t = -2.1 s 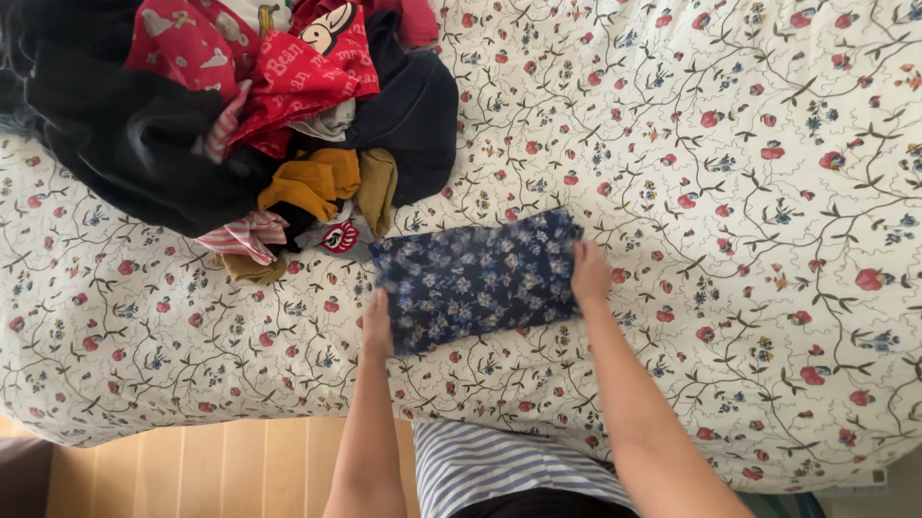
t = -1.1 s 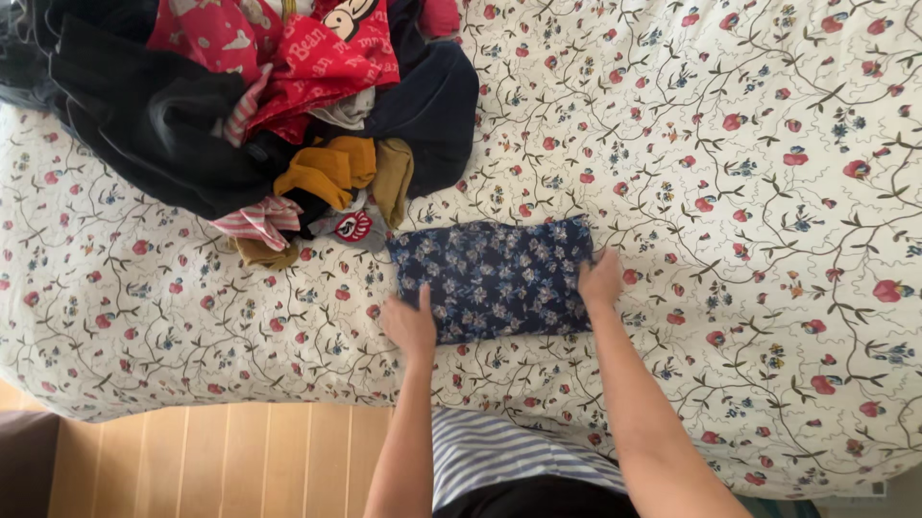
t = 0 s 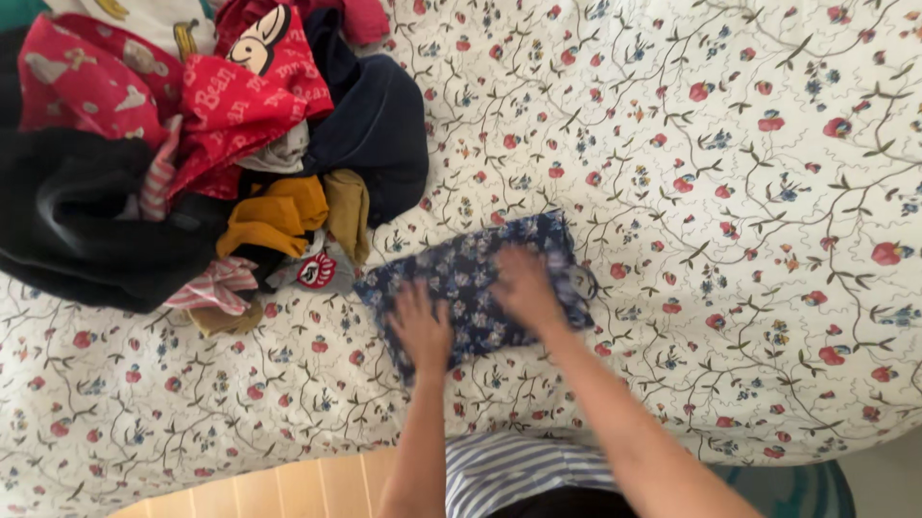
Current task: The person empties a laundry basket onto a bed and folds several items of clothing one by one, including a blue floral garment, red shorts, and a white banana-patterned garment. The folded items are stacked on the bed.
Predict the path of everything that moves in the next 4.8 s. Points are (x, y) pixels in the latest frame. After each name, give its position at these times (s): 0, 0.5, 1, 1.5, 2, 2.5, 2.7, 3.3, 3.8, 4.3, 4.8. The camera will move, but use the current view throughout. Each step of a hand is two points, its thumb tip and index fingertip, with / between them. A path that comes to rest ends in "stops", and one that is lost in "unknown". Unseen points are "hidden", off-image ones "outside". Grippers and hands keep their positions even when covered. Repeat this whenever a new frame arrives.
blue floral garment: (473, 292) (468, 291) (557, 270) (551, 274) (579, 280) (556, 273) stops
red shorts with grey pattern: (94, 83) (94, 83) (94, 83) (94, 83) (94, 83) (94, 83) (94, 83) (94, 83) (94, 83) (94, 83) outside
olive-yellow sock: (347, 211) (347, 211) (347, 211) (347, 211) (347, 211) (347, 211) (347, 211) (339, 183) (57, 172) (95, 271) (95, 271)
mustard-orange socks: (274, 217) (274, 217) (274, 217) (274, 217) (274, 217) (274, 217) (274, 217) (231, 253) (90, 357) stops
black garment: (94, 216) (94, 216) (94, 216) (94, 216) (94, 216) (94, 216) (94, 216) (103, 193) (29, 250) stops
pink and white striped garment: (213, 286) (213, 286) (213, 286) (213, 286) (213, 286) (213, 286) (213, 286) (211, 159) (148, 177) stops
left hand: (441, 300)/(416, 282) (408, 309)/(402, 304) (536, 381)/(546, 372) (510, 344)/(501, 347) (534, 352)/(518, 338) (376, 320)/(362, 295) (284, 278)/(263, 260) (231, 255)/(210, 255) (85, 215)/(86, 197) (105, 191)/(51, 172) (221, 155)/(203, 126)
right hand: (494, 285)/(495, 255) (534, 285)/(551, 271) (598, 188)/(578, 165) (584, 310)/(600, 282) (634, 341)/(661, 332) (383, 338)/(374, 323) (314, 227)/(321, 199) (361, 208)/(387, 197) (50, 191)/(57, 212) (314, 167)/(353, 155) (59, 42)/(90, 43)

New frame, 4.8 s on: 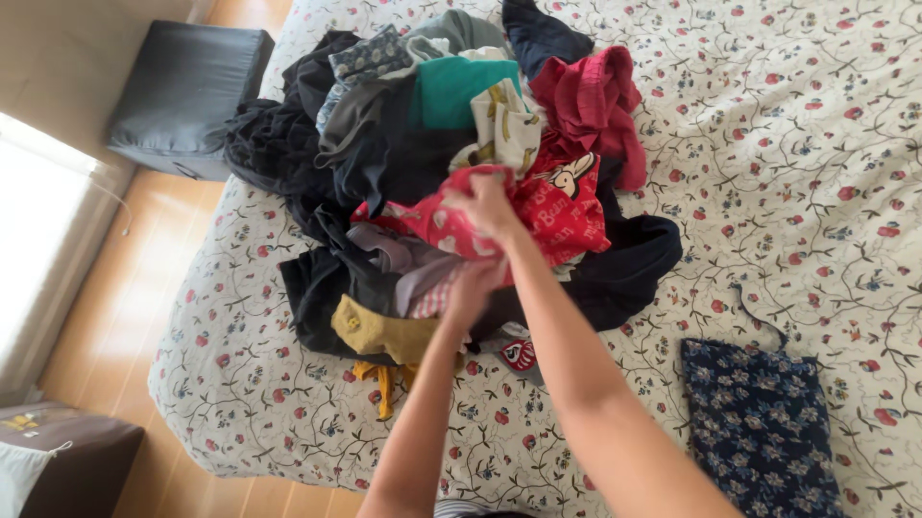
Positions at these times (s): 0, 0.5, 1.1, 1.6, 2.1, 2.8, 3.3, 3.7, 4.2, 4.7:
red shorts with grey pattern: (449, 216) outside outside hidden outside outside outside outside outside outside
left hand: (497, 283)/(483, 255) (515, 457)/(517, 379) outside outside outside (510, 428)/(513, 408) outside outside outside outside
right hand: (440, 195)/(450, 195) (598, 430)/(563, 366) outside outside outside outside outside outside outside outside

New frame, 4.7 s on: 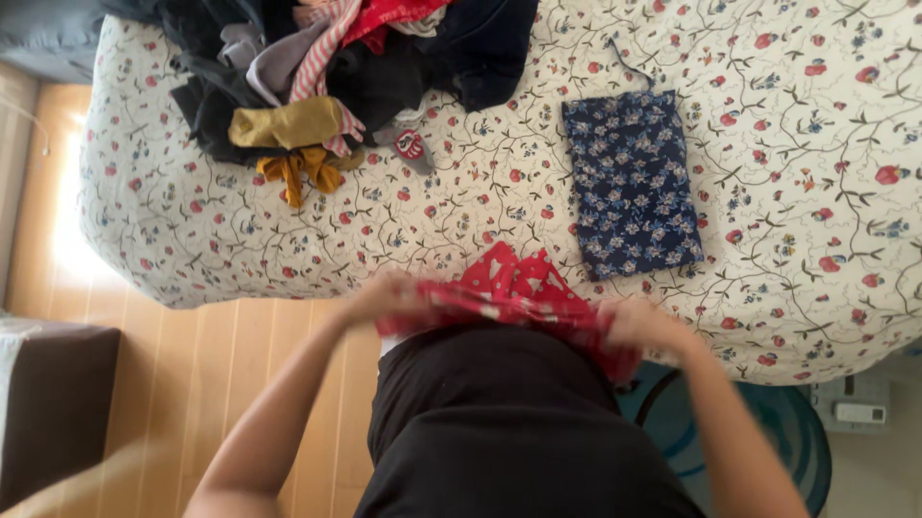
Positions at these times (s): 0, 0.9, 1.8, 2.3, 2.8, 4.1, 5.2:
blue floral garment: (632, 184) (632, 184) (632, 184) (632, 184) (632, 184) (632, 184) (733, 158)
red shorts with grey pattern: (511, 298) (566, 224) (550, 217) (581, 279) (537, 298) (512, 282) (499, 281)
left hand: (429, 306)/(409, 306) (671, 16)/outside (498, 213)/(468, 183) (547, 282)/(543, 238) (487, 344)/(496, 317) (489, 371)/(488, 349) (604, 263)/(594, 260)
right hand: (613, 344)/(608, 336) (687, 63)/(653, 12) (654, 149)/(648, 171) (544, 252)/(569, 225) (515, 257)/(532, 240) (557, 367)/(555, 355) (660, 273)/(659, 270)

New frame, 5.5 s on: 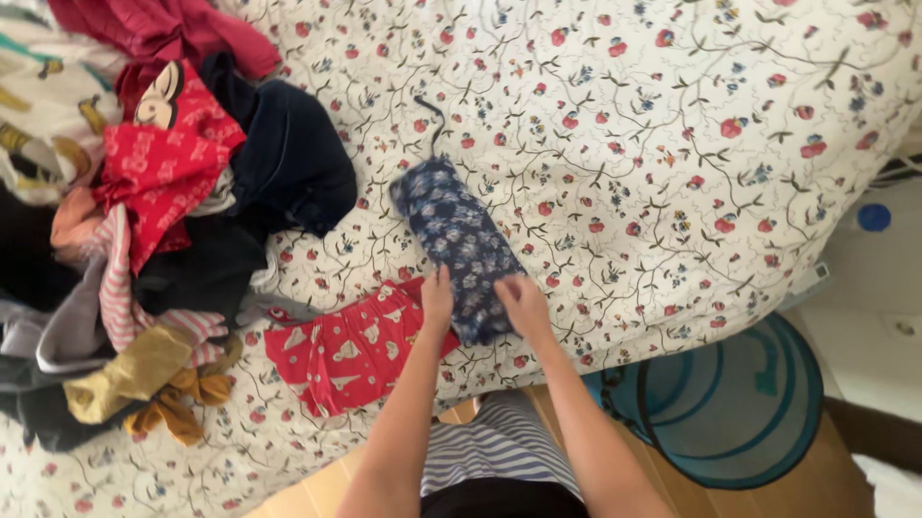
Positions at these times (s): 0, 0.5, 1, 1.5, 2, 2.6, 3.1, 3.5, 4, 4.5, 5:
blue floral garment: (460, 248) (454, 272) (402, 318) (430, 315) (438, 314) (415, 410) (311, 500) outside outside outside outside
left hand: (445, 260)/(443, 260) (417, 267)/(414, 264) (385, 305)/(409, 300) (354, 317)/(358, 308) (386, 335)/(383, 332) (520, 366)/(488, 344) (414, 476)/(395, 430) (219, 470)/(226, 445) outside (21, 492)/(82, 469) (11, 425)/(58, 409)
right hand: (492, 291)/(500, 287) (484, 241)/(486, 232) (424, 322)/(441, 305) (517, 233)/(549, 225) (465, 286)/(490, 261) (505, 335)/(497, 332) (414, 434)/(418, 432) (567, 456)/(570, 464) outside (540, 481)/(516, 463) outside/(474, 513)

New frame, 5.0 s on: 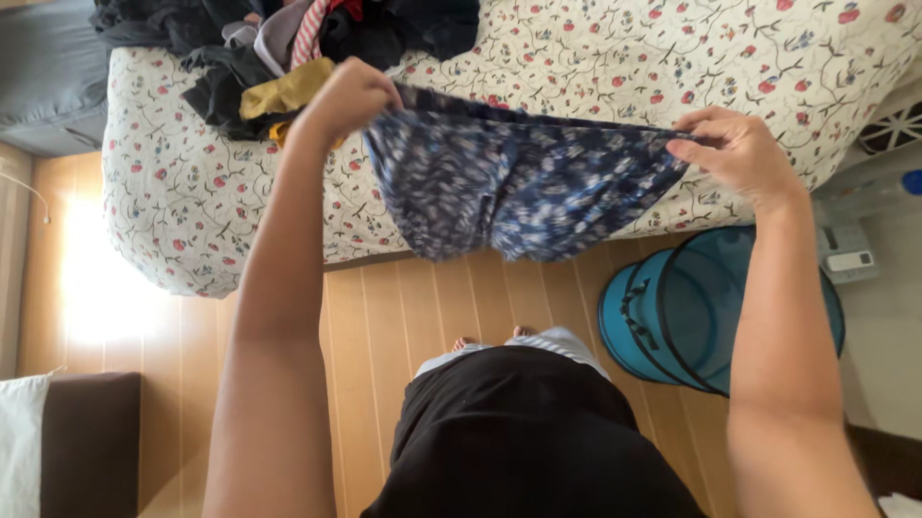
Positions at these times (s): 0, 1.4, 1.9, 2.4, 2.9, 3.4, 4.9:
blue floral garment: (511, 176) (576, 164) (589, 191) (693, 236) (619, 141) (575, 185) (562, 169)
left hand: (381, 98)/(395, 105) (578, 211)/(555, 127) (580, 235)/(577, 175) (613, 271)/(587, 230) (599, 16)/outside (516, 223)/(498, 215) (515, 206)/(519, 217)
right hand: (664, 150)/(672, 151) (667, 130)/(649, 79) (611, 180)/(661, 144) (753, 250)/(791, 227) (683, 7)/outside (630, 267)/(643, 257) (536, 197)/(533, 200)

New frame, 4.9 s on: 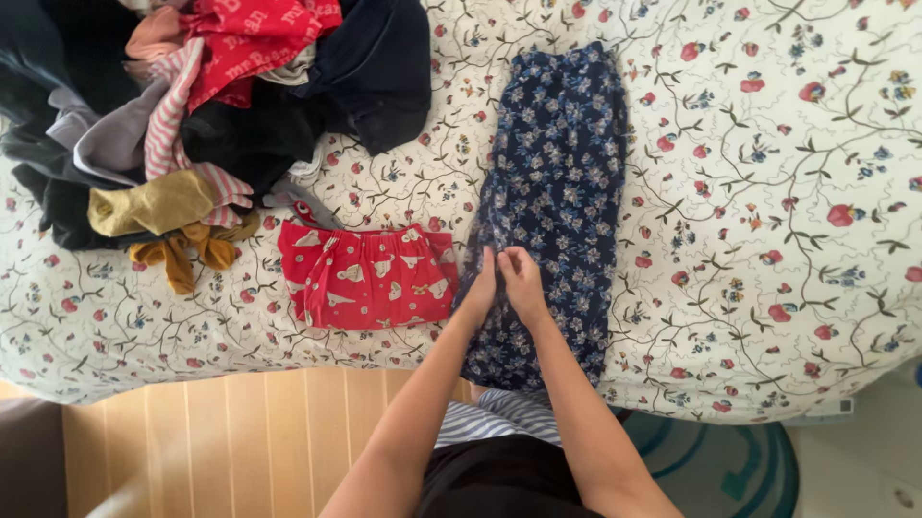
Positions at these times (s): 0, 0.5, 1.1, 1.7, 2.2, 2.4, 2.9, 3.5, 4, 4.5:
blue floral garment: (550, 216) (538, 220) (528, 237) (555, 248) (569, 215) (574, 224) (581, 185) (566, 176) (575, 183) (581, 180)
left hand: (485, 250)/(495, 256) (453, 211)/(455, 212) (449, 247)/(439, 233) (519, 321)/(511, 301) (526, 375)/(517, 368) (517, 359)/(503, 342) (501, 237)/(507, 237) (483, 222)/(485, 222) (513, 256)/(489, 253) (505, 291)/(501, 295)
right hand: (501, 256)/(500, 257) (446, 318)/(468, 298) (437, 362)/(467, 339) (517, 399)/(526, 384) (597, 391)/(611, 386) (617, 387)/(619, 379) (637, 250)/(674, 237) (618, 251)/(618, 248) (612, 281)/(625, 283) (598, 306)/(604, 304)

